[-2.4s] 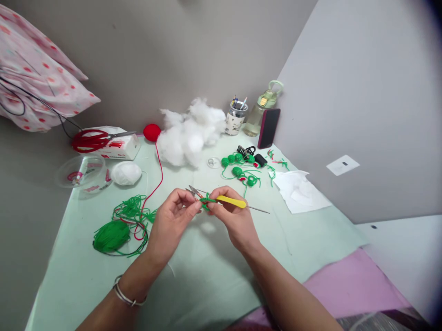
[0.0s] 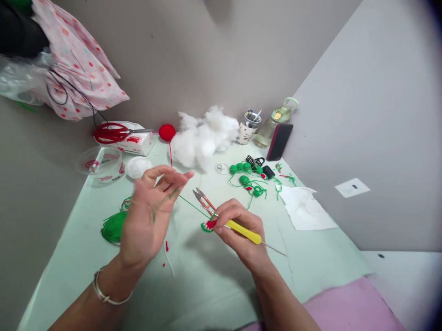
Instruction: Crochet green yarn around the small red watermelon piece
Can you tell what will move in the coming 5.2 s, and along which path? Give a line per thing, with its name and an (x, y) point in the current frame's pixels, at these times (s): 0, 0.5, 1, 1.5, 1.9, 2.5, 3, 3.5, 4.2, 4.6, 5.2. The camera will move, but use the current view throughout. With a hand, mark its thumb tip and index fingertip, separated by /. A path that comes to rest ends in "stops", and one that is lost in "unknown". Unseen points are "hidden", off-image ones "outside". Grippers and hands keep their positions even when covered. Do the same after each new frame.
yellow-handled crochet hook: (244, 232) (245, 235) (252, 236) (243, 264) (242, 269) (247, 263) (235, 271) (231, 268) (255, 223) (236, 264) (259, 237)
small crocheted watermelon piece with green yarn tail: (209, 223) (215, 214) (216, 217) (210, 212) (208, 208) (209, 207) (208, 207) (207, 207) (214, 209) (214, 214) (200, 209)
left hand: (151, 176)/(174, 183) (216, 213)/(222, 195) (219, 218)/(219, 191) (214, 211)/(210, 184) (202, 209)/(208, 184) (202, 208)/(213, 186) (202, 208)/(208, 190) (206, 206)/(204, 188) (213, 209)/(208, 187) (217, 214)/(214, 190) (202, 209)/(209, 189)
right hand: (216, 225)/(218, 229) (222, 224)/(218, 223) (226, 222)/(219, 214) (221, 233)/(213, 225) (223, 240)/(213, 231) (226, 235)/(215, 231) (218, 238)/(207, 229) (216, 233)/(205, 225) (228, 219)/(222, 217) (224, 234)/(212, 222) (230, 226)/(222, 218)

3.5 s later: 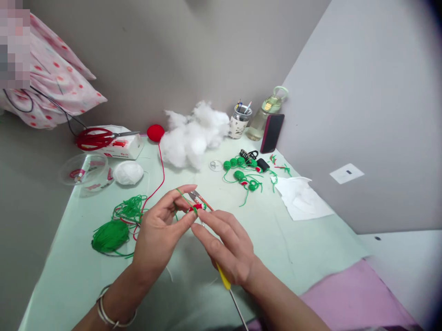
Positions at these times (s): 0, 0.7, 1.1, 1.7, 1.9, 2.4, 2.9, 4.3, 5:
yellow-handled crochet hook: (222, 272) (246, 222) (226, 268) (250, 237) (250, 221) (258, 217) (248, 202) (240, 198) (239, 199)
small crocheted watermelon piece with green yarn tail: (197, 209) (203, 211) (204, 216) (191, 212) (189, 210) (198, 209) (205, 221) (220, 246) (221, 242)
left hand: (196, 208)/(194, 189) (203, 211)/(197, 187) (207, 216)/(204, 190) (193, 211)/(199, 190) (190, 211)/(202, 193) (199, 211)/(201, 188) (207, 218)/(212, 200) (216, 239)/(208, 243) (213, 237)/(212, 242)
right hand: (206, 236)/(193, 229) (218, 221)/(211, 218) (214, 236)/(200, 226) (221, 227)/(210, 221) (225, 219)/(214, 213) (232, 215)/(223, 212) (236, 204)/(229, 207) (234, 202)/(226, 215) (231, 201)/(228, 215)

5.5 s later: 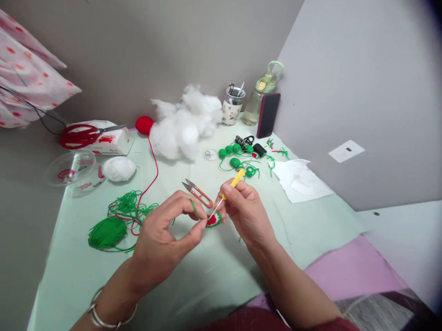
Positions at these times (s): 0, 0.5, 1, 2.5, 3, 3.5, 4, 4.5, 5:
yellow-handled crochet hook: (233, 183) (248, 181) (259, 202) (239, 187) (232, 189) (234, 195) (242, 211) (247, 205) (234, 219)
small crocheted watermelon piece with green yarn tail: (213, 220) (213, 210) (211, 213) (214, 206) (207, 210) (195, 208) (199, 211) (192, 206) (199, 211)
left hand: (200, 218)/(203, 222) (203, 214)/(204, 215) (210, 209)/(208, 191) (115, 167)/(126, 173) (129, 173)/(142, 219) (186, 205)/(200, 211) (200, 205)/(197, 182) (192, 198)/(200, 182) (196, 199)/(201, 182)
right hand: (224, 184)/(223, 198) (235, 180)/(232, 191) (232, 198)/(229, 202) (229, 187)/(224, 189) (218, 193)/(213, 196) (218, 198)/(211, 199) (215, 207)/(202, 205) (225, 203)/(214, 199) (215, 210)/(199, 202)

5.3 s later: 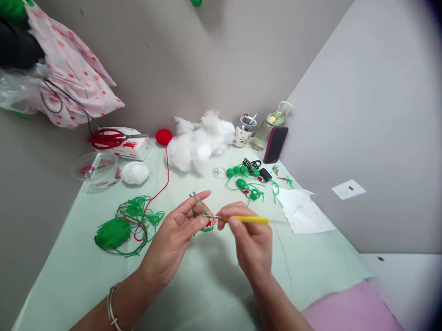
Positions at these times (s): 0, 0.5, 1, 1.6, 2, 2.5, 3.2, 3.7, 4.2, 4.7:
yellow-handled crochet hook: (249, 219) (251, 213) (255, 220) (227, 254) (248, 220) (254, 228) (258, 211) (250, 215) (260, 218) (259, 218)
left hand: (209, 213)/(209, 192) (208, 213)/(210, 196) (206, 212)/(210, 194) (211, 214)/(210, 195) (212, 219)/(214, 198) (209, 212)/(214, 201) (209, 213)/(212, 197) (215, 216)/(215, 199) (211, 215)/(209, 212) (212, 217)/(208, 216)
right hand: (229, 219)/(219, 216) (239, 211)/(231, 213) (237, 216)/(228, 214) (220, 231)/(207, 220) (233, 216)/(223, 215) (232, 220)/(221, 214) (243, 210)/(234, 212) (236, 212)/(227, 211) (244, 215)/(234, 216) (243, 214)/(234, 215)

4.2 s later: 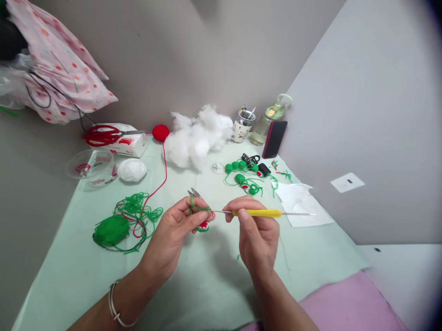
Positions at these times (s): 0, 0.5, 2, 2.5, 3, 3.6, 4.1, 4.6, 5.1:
yellow-handled crochet hook: (258, 212) (257, 212) (239, 204) (242, 203) (248, 213) (241, 248) (250, 234) (253, 208) (265, 205)
small crocheted watermelon piece with green yarn tail: (202, 225) (202, 227) (210, 229) (210, 227) (212, 226) (212, 225) (209, 223) (205, 226) (207, 235)
left hand: (209, 210)/(206, 207) (209, 212)/(205, 211) (186, 192)/(192, 191) (201, 215)/(204, 212) (209, 212)/(195, 185) (209, 211)/(198, 188) (205, 208)/(201, 186) (203, 213)/(205, 190) (213, 220)/(212, 203)
right hand: (242, 210)/(232, 211) (240, 208)/(232, 210) (233, 205)/(223, 212) (234, 203)/(226, 208) (230, 210)/(221, 209) (219, 225)/(207, 217) (223, 220)/(213, 214) (241, 206)/(230, 208) (249, 199)/(241, 196)

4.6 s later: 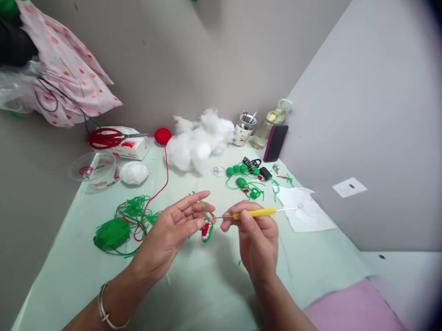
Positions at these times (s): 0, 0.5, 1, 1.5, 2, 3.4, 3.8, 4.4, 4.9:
yellow-handled crochet hook: (256, 213) (267, 209) (230, 213) (248, 200) (253, 201) (216, 197) (221, 199) stops
small crocheted watermelon piece with green yarn tail: (207, 231) (209, 240) (208, 216) (205, 236) (205, 236) hidden hidden hidden hidden
left hand: (206, 217)/(207, 194) (215, 225)/(214, 208) (210, 222)/(209, 204) (212, 219)/(215, 218) (218, 235)/(213, 241) outside outside outside outside
right hand: (244, 211)/(233, 213) (251, 204)/(244, 201) (218, 215)/(215, 210) (238, 201)/(237, 211) (242, 196)/(241, 208) (224, 213)/(218, 202) (217, 222)/(214, 216) (215, 223)/(211, 222) (206, 242)/(201, 243)

